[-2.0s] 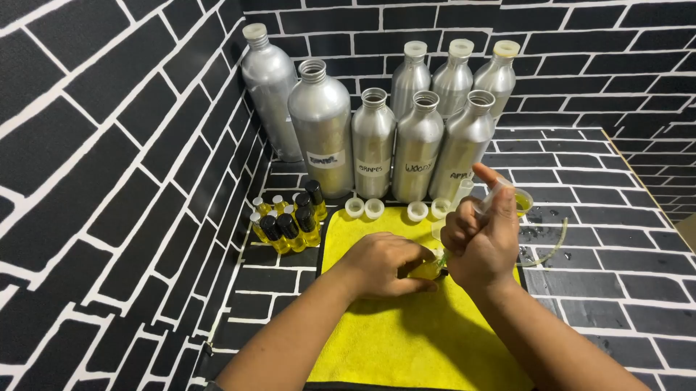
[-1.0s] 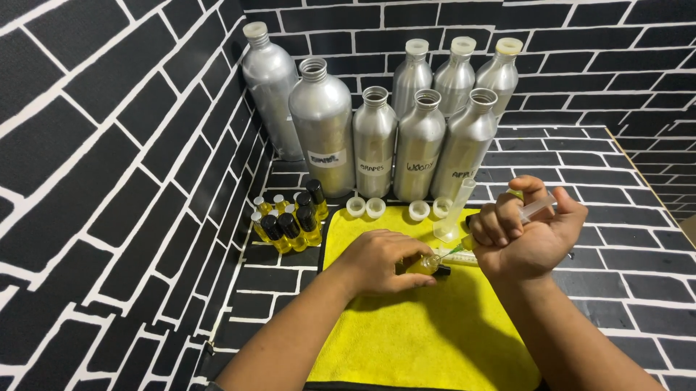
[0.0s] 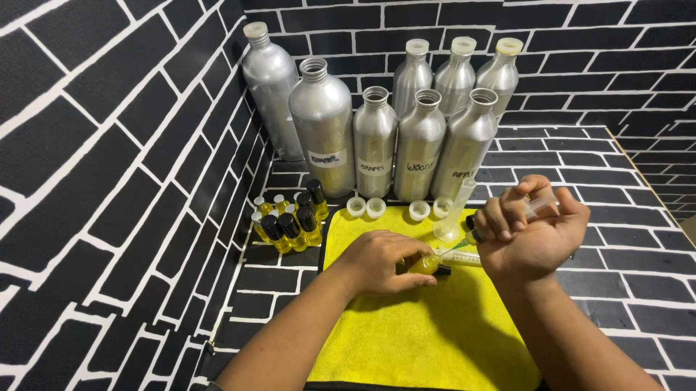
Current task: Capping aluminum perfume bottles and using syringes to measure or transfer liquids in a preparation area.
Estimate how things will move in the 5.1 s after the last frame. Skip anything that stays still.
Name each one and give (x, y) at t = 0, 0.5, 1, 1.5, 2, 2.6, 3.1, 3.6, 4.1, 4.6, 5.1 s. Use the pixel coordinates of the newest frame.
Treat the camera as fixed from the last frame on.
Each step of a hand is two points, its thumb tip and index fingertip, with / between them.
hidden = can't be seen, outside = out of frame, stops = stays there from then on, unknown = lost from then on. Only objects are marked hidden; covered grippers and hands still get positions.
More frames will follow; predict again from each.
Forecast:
clear syringe with green needle hub: (511, 217) (601, 200) (597, 192) (512, 209) (479, 219) (460, 223) (461, 223) (463, 222) (464, 222) (466, 221) (491, 223)
left hand: (433, 286)/(433, 256) (430, 281)/(431, 257) (430, 283)/(429, 259) (430, 283)/(432, 256) (432, 281)/(426, 256) (437, 284)/(411, 267) (437, 287)/(415, 266) (438, 287)/(418, 266) (440, 288)/(418, 268) (440, 287)/(422, 265) (434, 281)/(425, 257)
right hand: (558, 189)/(522, 194) (668, 197)/(631, 175) (627, 176)/(627, 166) (561, 192)/(536, 191) (515, 210)/(490, 193) (479, 201)/(458, 195) (482, 196)/(455, 184) (484, 195)/(459, 172) (490, 196)/(471, 165) (496, 195)/(476, 162) (560, 199)/(491, 165)

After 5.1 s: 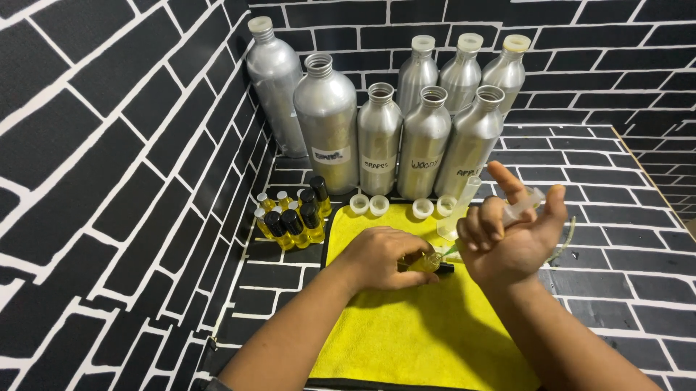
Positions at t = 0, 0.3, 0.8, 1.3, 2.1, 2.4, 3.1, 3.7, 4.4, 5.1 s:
clear syringe with green needle hub: (496, 223) (514, 218) (516, 217) (516, 217) (517, 217) (516, 217) (516, 216) (499, 213) (471, 217) (472, 220)
right hand: (567, 199)/(498, 164) (578, 189)/(518, 177) (573, 189)/(524, 181) (567, 189)/(527, 182) (566, 190)/(529, 186) (562, 189)/(531, 187) (555, 188)/(530, 192) (546, 194)/(509, 191) (488, 194)/(468, 182) (493, 191)/(470, 169)

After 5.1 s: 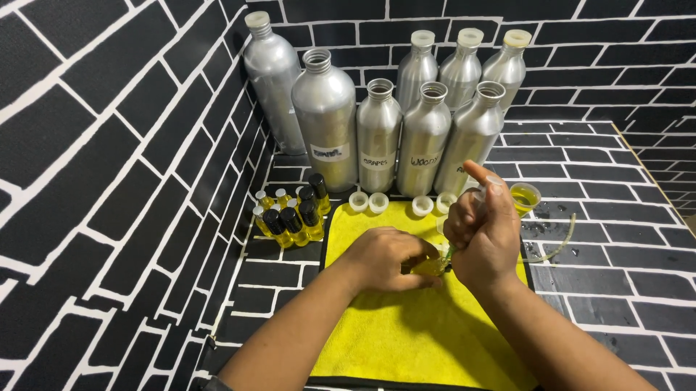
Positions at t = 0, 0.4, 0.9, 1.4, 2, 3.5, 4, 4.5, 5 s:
clear syringe with green needle hub: (472, 217) (470, 215) (471, 214) (473, 214) (496, 219) (514, 216) stops
right hand: (494, 188)/(470, 166) (492, 186)/(474, 156) (497, 186)/(484, 152) (503, 184)/(489, 150) (553, 180)/(491, 165) (549, 187)/(527, 184) (558, 186)/(528, 184) (550, 186)/(532, 185) (552, 186)/(534, 185)

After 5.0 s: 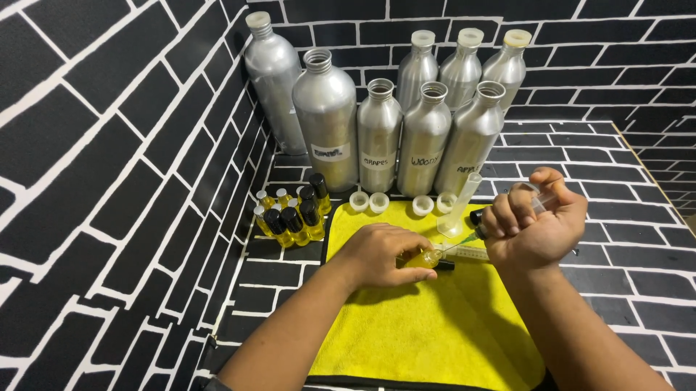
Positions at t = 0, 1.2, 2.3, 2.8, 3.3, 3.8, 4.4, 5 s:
clear syringe with green needle hub: (518, 212) (468, 237) (487, 207) (472, 213) (471, 214) (473, 215) (476, 214) (482, 214)
small glass perfume bottle: (422, 258) (409, 236) (421, 251) (426, 258) stops
left hand: (432, 278)/(434, 251) (418, 251)/(418, 228) (435, 265)/(429, 241) (438, 273)/(429, 254) (445, 276)/(421, 262) (444, 278)/(424, 261) (440, 279)/(428, 261) (440, 279)/(433, 257)
right hand: (553, 185)/(534, 184) (435, 235)/(441, 230) (526, 186)/(505, 174) (498, 187)/(481, 183) (501, 182)/(477, 170) (506, 183)/(475, 178) (509, 183)/(480, 159) (522, 182)/(485, 161)

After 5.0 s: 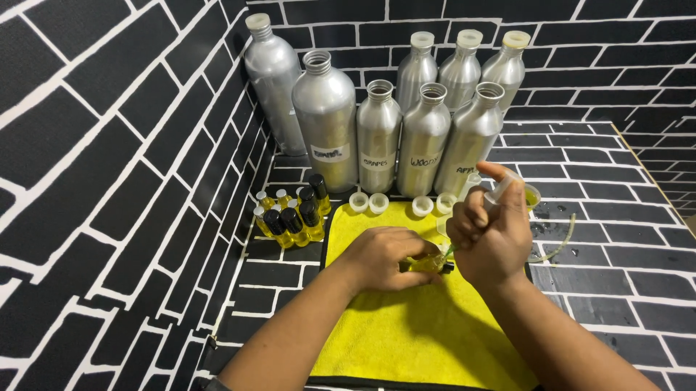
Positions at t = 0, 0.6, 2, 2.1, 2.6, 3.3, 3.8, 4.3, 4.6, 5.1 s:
clear syringe with green needle hub: (481, 215) (483, 213) (521, 214) (520, 215) (524, 212) (528, 210) (528, 209) (534, 210) (514, 213) hidden
small glass perfume bottle: (425, 264) (427, 268) (421, 256) (422, 257) (423, 257) (423, 257) (423, 257) (424, 257) (406, 226) (403, 232)
left hand: (439, 280)/(432, 258) (444, 286)/(433, 263) (433, 273)/(435, 247) (434, 274)/(436, 248) (435, 275)/(436, 247) (434, 274)/(436, 248) (433, 274)/(436, 248) (435, 275)/(436, 248) (417, 237)/(413, 217) (414, 244)/(412, 217)
right hand: (520, 183)/(483, 162) (516, 182)/(481, 165) (568, 183)/(530, 186) (567, 186)/(530, 186) (569, 184)/(535, 181) (568, 182)/(543, 182) (563, 182)/(546, 182) (568, 183)/(552, 181) (500, 200)/(491, 221) (440, 262)/(434, 242)

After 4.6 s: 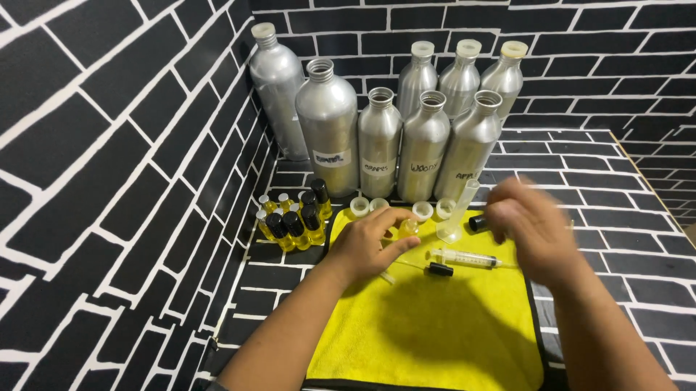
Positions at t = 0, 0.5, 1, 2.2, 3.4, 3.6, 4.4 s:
black spray pump top: (439, 269) (439, 269) (438, 270) (446, 233) (431, 241) stops
left hand: (417, 240)/(413, 221) (414, 248)/(412, 221) (407, 243)/(406, 216) (409, 254)/(420, 230) (416, 255)/(426, 229) (418, 252)/(423, 225) (415, 250)/(422, 226)
right hand: (497, 205)/(489, 225) (440, 265)/(434, 246) (438, 278)/(435, 263) (447, 242)/(437, 221) (432, 243)/(442, 242) (433, 240)/(439, 226) (426, 242)/(432, 234)

